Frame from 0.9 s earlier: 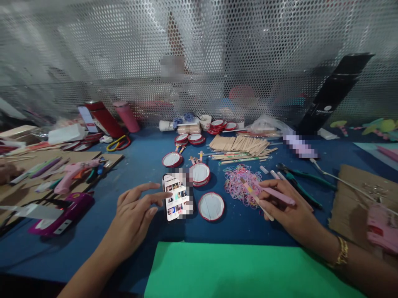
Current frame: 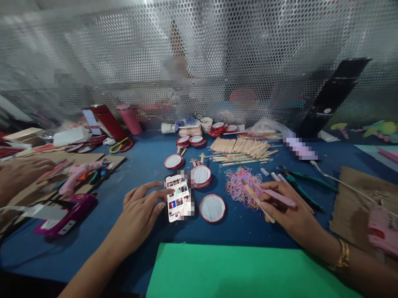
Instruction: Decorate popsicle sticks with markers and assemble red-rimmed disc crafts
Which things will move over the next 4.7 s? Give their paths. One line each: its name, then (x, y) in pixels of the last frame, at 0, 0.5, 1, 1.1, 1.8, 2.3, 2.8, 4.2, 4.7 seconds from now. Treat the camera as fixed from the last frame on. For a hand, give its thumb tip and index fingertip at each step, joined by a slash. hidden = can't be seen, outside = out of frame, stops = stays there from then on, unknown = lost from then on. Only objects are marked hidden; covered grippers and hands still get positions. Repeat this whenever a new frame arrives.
decorated popsicle stick: (259, 203) (259, 203) (259, 202) (258, 203) (270, 192) (270, 195) (268, 195) stops
pink marker: (277, 196) (277, 196) (277, 196) (276, 196) (294, 188) (293, 189) (290, 189) stops
left hand: (162, 202)/(171, 192) (162, 200)/(170, 194) (167, 203)/(176, 193) (183, 211)/(190, 206) (286, 251)/(278, 254) (176, 211)/(178, 193) (176, 203)/(178, 187) (172, 207)/(175, 185) (192, 214)/(195, 212)
right hand: (258, 200)/(261, 189) (259, 200)/(260, 190) (258, 201)/(260, 189) (258, 201)/(260, 189) (273, 192)/(276, 182) (274, 193)/(275, 181) (270, 194)/(272, 182) stops

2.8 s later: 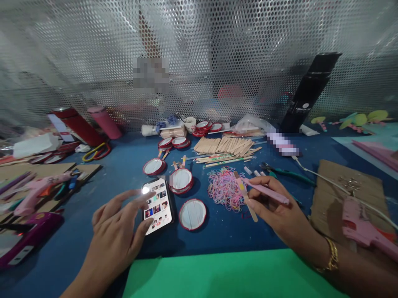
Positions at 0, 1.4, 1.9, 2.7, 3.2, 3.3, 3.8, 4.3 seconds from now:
decorated popsicle stick: (247, 199) (247, 201) (245, 199) (239, 190) (237, 196) stops
pink marker: (268, 191) (268, 193) (265, 193) (264, 186) (277, 191) (274, 196) (266, 199) (270, 197)
left hand: (150, 217)/(153, 198) (146, 221)/(151, 197) (164, 230)/(169, 227) (255, 205)/(251, 218) (256, 205)/(250, 215) (256, 205)/(250, 216) stops
right hand: (248, 198)/(251, 185) (249, 200)/(250, 186) (248, 200)/(249, 187) (243, 197)/(248, 183) (268, 185)/(257, 188) (260, 193)/(253, 194) (253, 195)/(253, 202) (255, 192)/(256, 202)

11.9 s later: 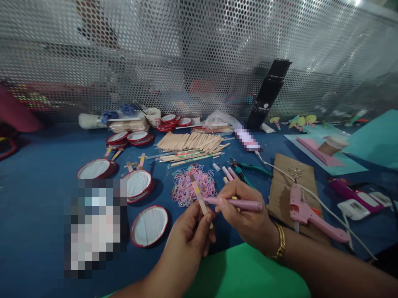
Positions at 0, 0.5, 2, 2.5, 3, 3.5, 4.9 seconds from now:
decorated popsicle stick: (201, 200) (201, 201) (196, 199) (195, 200) (194, 199) (188, 195) (185, 192)
pink marker: (234, 203) (233, 203) (247, 172) (238, 163) (238, 180) (238, 204) (238, 209)
translucent marker cap: (216, 166) (216, 166) (216, 166) (216, 166) (215, 181) (212, 201) (204, 203)
left hand: (219, 210)/(215, 223) (220, 210)/(216, 224) (210, 204)/(211, 224) (208, 205)/(209, 213) (207, 208)/(207, 217) (208, 206)/(203, 202) (206, 203)/(205, 206)
right hand: (220, 200)/(221, 208) (220, 200)/(221, 207) (232, 168)/(228, 165) (227, 167)/(225, 159) (217, 164)/(212, 158) (221, 206)/(221, 197) (232, 201)/(232, 210)

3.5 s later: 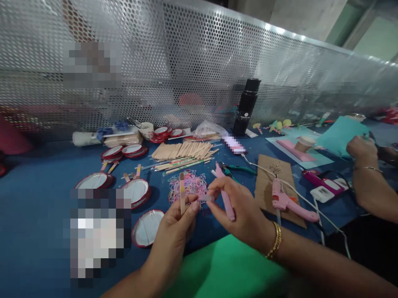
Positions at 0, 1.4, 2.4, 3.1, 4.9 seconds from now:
translucent marker cap: (204, 198) (198, 200) (215, 181) hidden (215, 182)
pink hot glue gun: (284, 202) (284, 202) (284, 202) (284, 202) (285, 192)
right hand: (212, 201)/(210, 192) (219, 194)/(221, 203) (223, 200)/(218, 191) (192, 229)/(202, 211) (283, 198)/(286, 195)

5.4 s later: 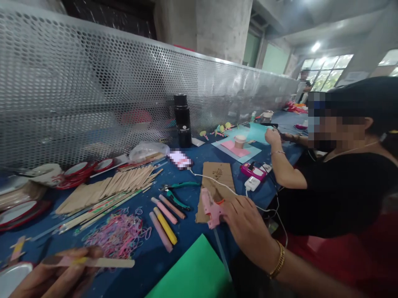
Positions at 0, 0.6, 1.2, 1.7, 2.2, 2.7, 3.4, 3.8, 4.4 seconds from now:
decorated popsicle stick: hidden (126, 237) (117, 247) (119, 249) (119, 249) (118, 249) (116, 250) stops
pink hot glue gun: (213, 210) (208, 204) (173, 241) (170, 246) (168, 248) (170, 248) (173, 250) (176, 249) (180, 250)
right hand: (227, 213)/(222, 207) (215, 205)/(208, 215) (189, 247)/(178, 254) (183, 255)/(173, 258) (182, 259)/(174, 262) (184, 258)/(177, 261) (186, 262)/(179, 259) (189, 260)/(184, 260) (193, 261)/(188, 261)

